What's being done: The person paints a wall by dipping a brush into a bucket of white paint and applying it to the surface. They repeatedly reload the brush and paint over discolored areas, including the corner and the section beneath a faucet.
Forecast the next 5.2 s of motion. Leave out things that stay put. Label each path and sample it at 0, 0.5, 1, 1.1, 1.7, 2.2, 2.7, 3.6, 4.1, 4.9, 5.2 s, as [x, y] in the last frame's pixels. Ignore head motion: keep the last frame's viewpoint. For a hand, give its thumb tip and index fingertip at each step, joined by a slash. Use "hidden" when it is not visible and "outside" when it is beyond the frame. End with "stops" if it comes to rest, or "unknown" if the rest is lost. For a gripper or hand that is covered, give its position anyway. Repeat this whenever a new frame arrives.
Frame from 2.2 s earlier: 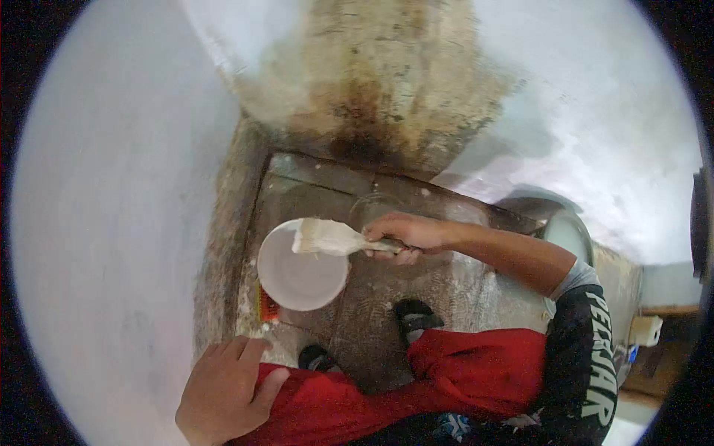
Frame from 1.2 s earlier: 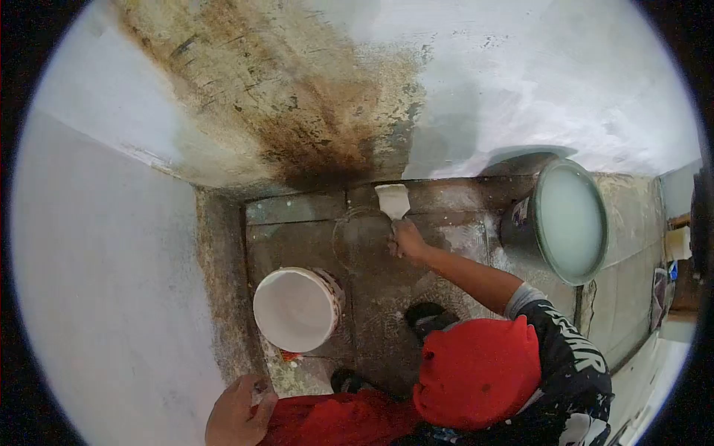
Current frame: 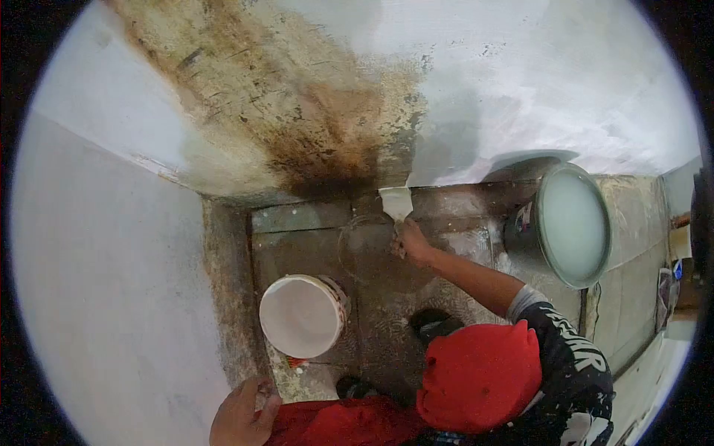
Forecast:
wide white paintbrush: [397, 209] [394, 211] [396, 210] [397, 206] [401, 200] [401, 196] [406, 192] [410, 172] [416, 175] [406, 180] [417, 111]
right hand: [395, 218]/[394, 223] [392, 222]/[393, 226] [394, 222]/[394, 226] [395, 218]/[395, 223] [398, 212]/[399, 218] [397, 212]/[399, 218] [403, 204]/[405, 212] [408, 188]/[409, 198] [413, 188]/[413, 199] [405, 189]/[405, 198] [421, 148]/[422, 164]

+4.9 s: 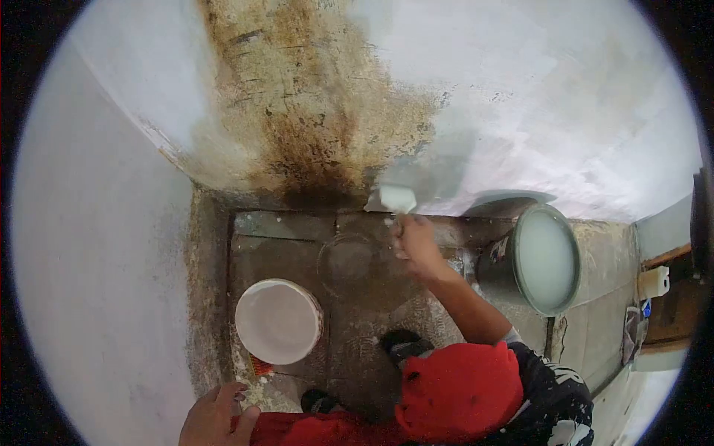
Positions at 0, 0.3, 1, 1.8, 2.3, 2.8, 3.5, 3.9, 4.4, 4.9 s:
wide white paintbrush: [399, 202] [435, 138] [419, 175] [396, 212] [476, 69] [414, 195] [266, 313] [271, 327] [270, 327] [281, 327]
left hand: [253, 408]/[241, 387] [254, 406]/[242, 383] [250, 408]/[242, 387] [251, 406]/[242, 385] [251, 402]/[242, 385] [250, 409]/[240, 389] [282, 433]/[260, 409] [278, 444]/[259, 427] [270, 424]/[253, 402] [230, 261]/[226, 257]
right hand: [398, 209]/[396, 218] [433, 170]/[430, 184] [425, 187]/[420, 196] [401, 221]/[398, 228] [475, 110]/[459, 112] [416, 209]/[416, 217] [293, 303]/[277, 289] [290, 327]/[277, 323] [288, 322]/[274, 318] [302, 327]/[302, 311]

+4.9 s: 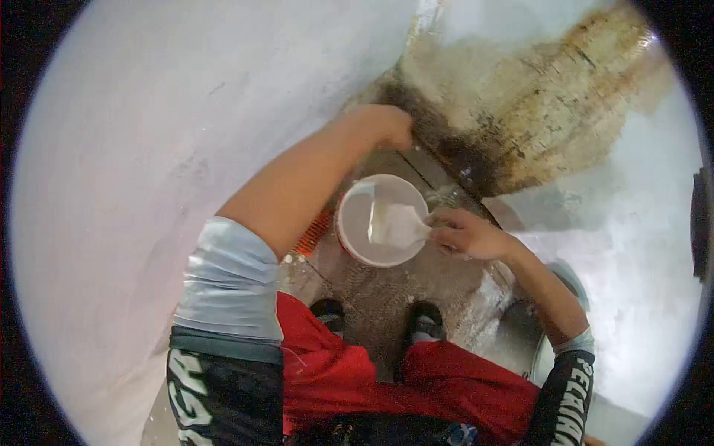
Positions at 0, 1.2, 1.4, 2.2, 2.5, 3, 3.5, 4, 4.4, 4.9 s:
wide white paintbrush: [405, 227] [600, 242] [633, 236] [661, 244] [660, 239] [649, 218] [595, 215] [648, 201] [570, 217] [626, 195]
left hand: [404, 142]/[393, 136] [460, 167]/[446, 160] [457, 165]/[443, 158] [452, 169]/[436, 159] [444, 164]/[427, 157] [440, 166]/[419, 157] [444, 161]/[421, 155] [445, 158]/[423, 152] [447, 161]/[426, 154] [441, 159]/[419, 154]
right hand: [433, 241]/[431, 230] [588, 262]/[599, 254] [631, 259]/[636, 251] [655, 265]/[660, 258] [649, 261]/[655, 257] [651, 237]/[652, 232] [594, 237]/[599, 230] [636, 224]/[642, 218] [583, 233]/[582, 232] [610, 216]/[617, 208]

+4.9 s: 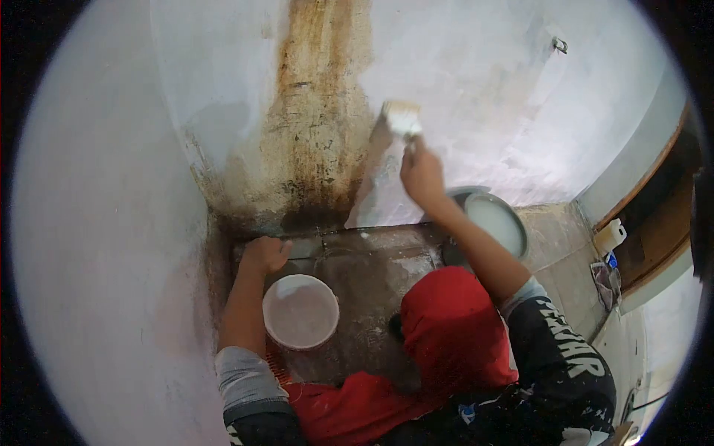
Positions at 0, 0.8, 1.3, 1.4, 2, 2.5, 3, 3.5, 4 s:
wide white paintbrush: [405, 124] [434, 134] [437, 151] [454, 125] [345, 242] [317, 315] [306, 309] [301, 325] [329, 307]
left hand: [288, 241]/[275, 252] [287, 241]/[274, 251] [285, 239]/[270, 250] [287, 239]/[273, 249] [277, 268]/[275, 271] [280, 271]/[280, 281] [293, 277]/[293, 285] stops
right hand: [409, 148]/[409, 137] [439, 159]/[442, 147] [449, 158]/[450, 154] [464, 137]/[465, 128] [378, 248]/[362, 230] [344, 306]/[320, 300] [315, 323]/[306, 299] [319, 328]/[301, 320] [344, 293]/[347, 295]

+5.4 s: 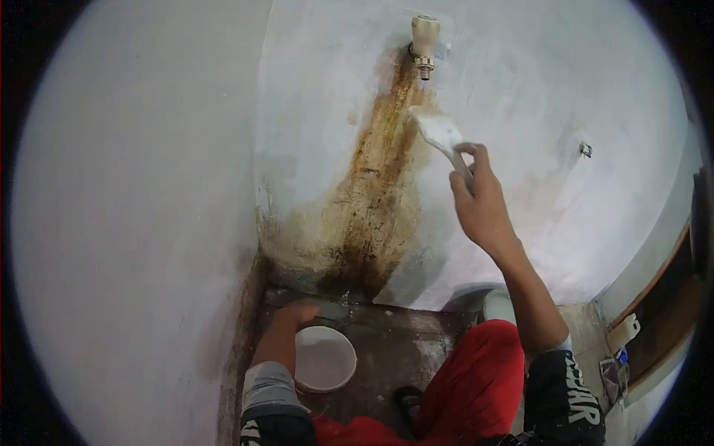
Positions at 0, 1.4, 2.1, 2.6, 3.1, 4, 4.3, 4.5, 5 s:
wide white paintbrush: [443, 136] [435, 108] [422, 132] [393, 130] [384, 152] [368, 178] [359, 202] [352, 242] [404, 182]
left hand: [317, 313]/[314, 310] [318, 306]/[310, 304] [316, 307]/[307, 301] [313, 307]/[308, 301] [313, 308]/[307, 302] [308, 308]/[299, 306] [312, 306]/[306, 305] [310, 310]/[303, 306] [318, 304]/[308, 302]
right hand: [458, 172]/[461, 152] [434, 140]/[442, 118] [427, 165]/[432, 143] [388, 176]/[399, 148] [380, 195]/[388, 170] [367, 218]/[376, 193] [353, 234]/[362, 214] [350, 259]/[359, 248] [396, 214]/[406, 197]

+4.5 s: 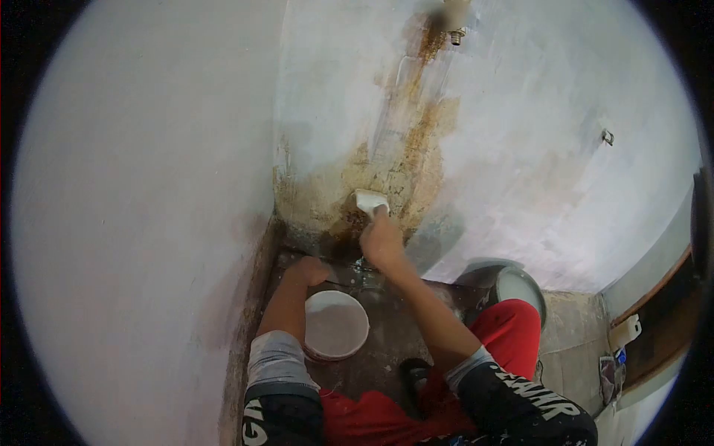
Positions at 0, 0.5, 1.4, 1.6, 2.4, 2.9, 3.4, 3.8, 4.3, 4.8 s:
wide white paintbrush: [373, 204] [429, 146] [410, 202] [420, 203] [372, 237] [369, 281] [346, 334] [337, 325] [339, 345] [351, 328]
white paint bucket: [335, 326] [335, 326] [335, 326] [335, 326] [335, 326] [335, 326] [335, 326] [357, 334] [357, 337] [358, 340]
left hand: [324, 274]/[317, 270] [332, 268]/[322, 266] [328, 270]/[321, 268] [325, 270]/[319, 266] [311, 285]/[311, 278] [324, 271]/[318, 283] [320, 292]/[319, 305] [339, 303]/[335, 315] [341, 303]/[336, 312] [350, 305]/[343, 311]
right hand: [370, 222]/[379, 211] [419, 177]/[430, 161] [413, 222]/[416, 214] [425, 209]/[428, 209] [388, 243]/[393, 233] [394, 264]/[391, 270] [370, 333]/[356, 328] [353, 340]/[336, 321] [352, 353]/[338, 349] [366, 340]/[352, 332]

